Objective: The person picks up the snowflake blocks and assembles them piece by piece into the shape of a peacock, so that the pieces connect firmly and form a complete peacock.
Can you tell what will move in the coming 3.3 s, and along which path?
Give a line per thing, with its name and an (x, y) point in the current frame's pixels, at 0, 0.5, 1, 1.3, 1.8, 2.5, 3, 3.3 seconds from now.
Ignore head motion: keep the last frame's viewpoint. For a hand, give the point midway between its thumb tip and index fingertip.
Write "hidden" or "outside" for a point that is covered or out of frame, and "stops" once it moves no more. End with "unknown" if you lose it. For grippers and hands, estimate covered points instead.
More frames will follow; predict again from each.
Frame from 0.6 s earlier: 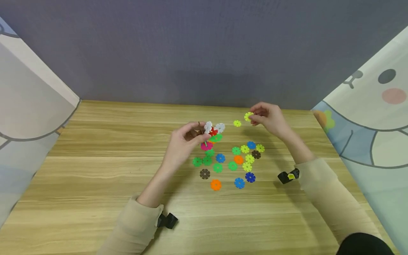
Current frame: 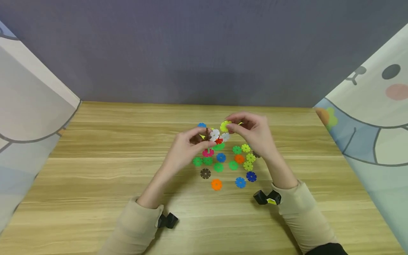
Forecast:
multicolored snowflake block assembly: (214, 142) (214, 143) (213, 144) (213, 139) (208, 133) (209, 132) (214, 138) (216, 143)
yellow snowflake block: (225, 127) (222, 130) (217, 132) (218, 126) (210, 119) (210, 118) (218, 125) (223, 131)
blue snowflake block: (252, 144) (252, 144) (252, 144) (252, 144) (252, 144) (253, 143) (256, 127) (241, 117)
left hand: (214, 141) (214, 144) (214, 145) (211, 139) (206, 130) (206, 130) (212, 135) (215, 140)
right hand: (227, 124) (224, 130) (221, 132) (226, 121) (240, 132) (253, 144) (256, 124) (243, 114)

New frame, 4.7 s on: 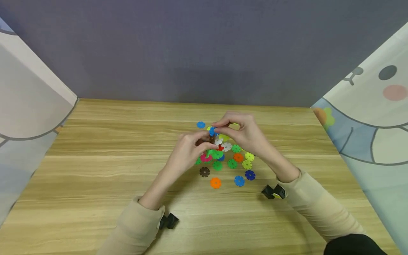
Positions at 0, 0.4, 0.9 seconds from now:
multicolored snowflake block assembly: (214, 147) (217, 144) (204, 127)
yellow snowflake block: (224, 137) (223, 134) (202, 114)
blue snowflake block: (212, 132) (211, 129) (188, 121)
left hand: (215, 147) (215, 145) (202, 128)
right hand: (214, 131) (212, 124) (226, 118)

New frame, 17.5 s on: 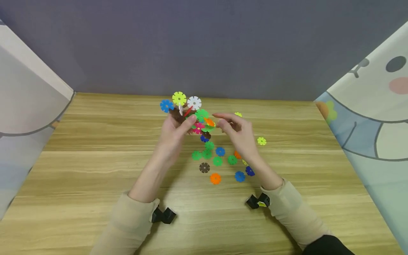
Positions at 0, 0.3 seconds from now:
multicolored snowflake block assembly: (188, 114) (176, 108)
yellow snowflake block: (179, 98) (165, 93)
blue snowflake block: (166, 106) (153, 101)
brown snowflake block: (207, 135) (195, 127)
green snowflake block: (208, 128) (196, 121)
orange snowflake block: (210, 123) (197, 114)
left hand: (191, 112) (177, 104)
right hand: (214, 119) (208, 134)

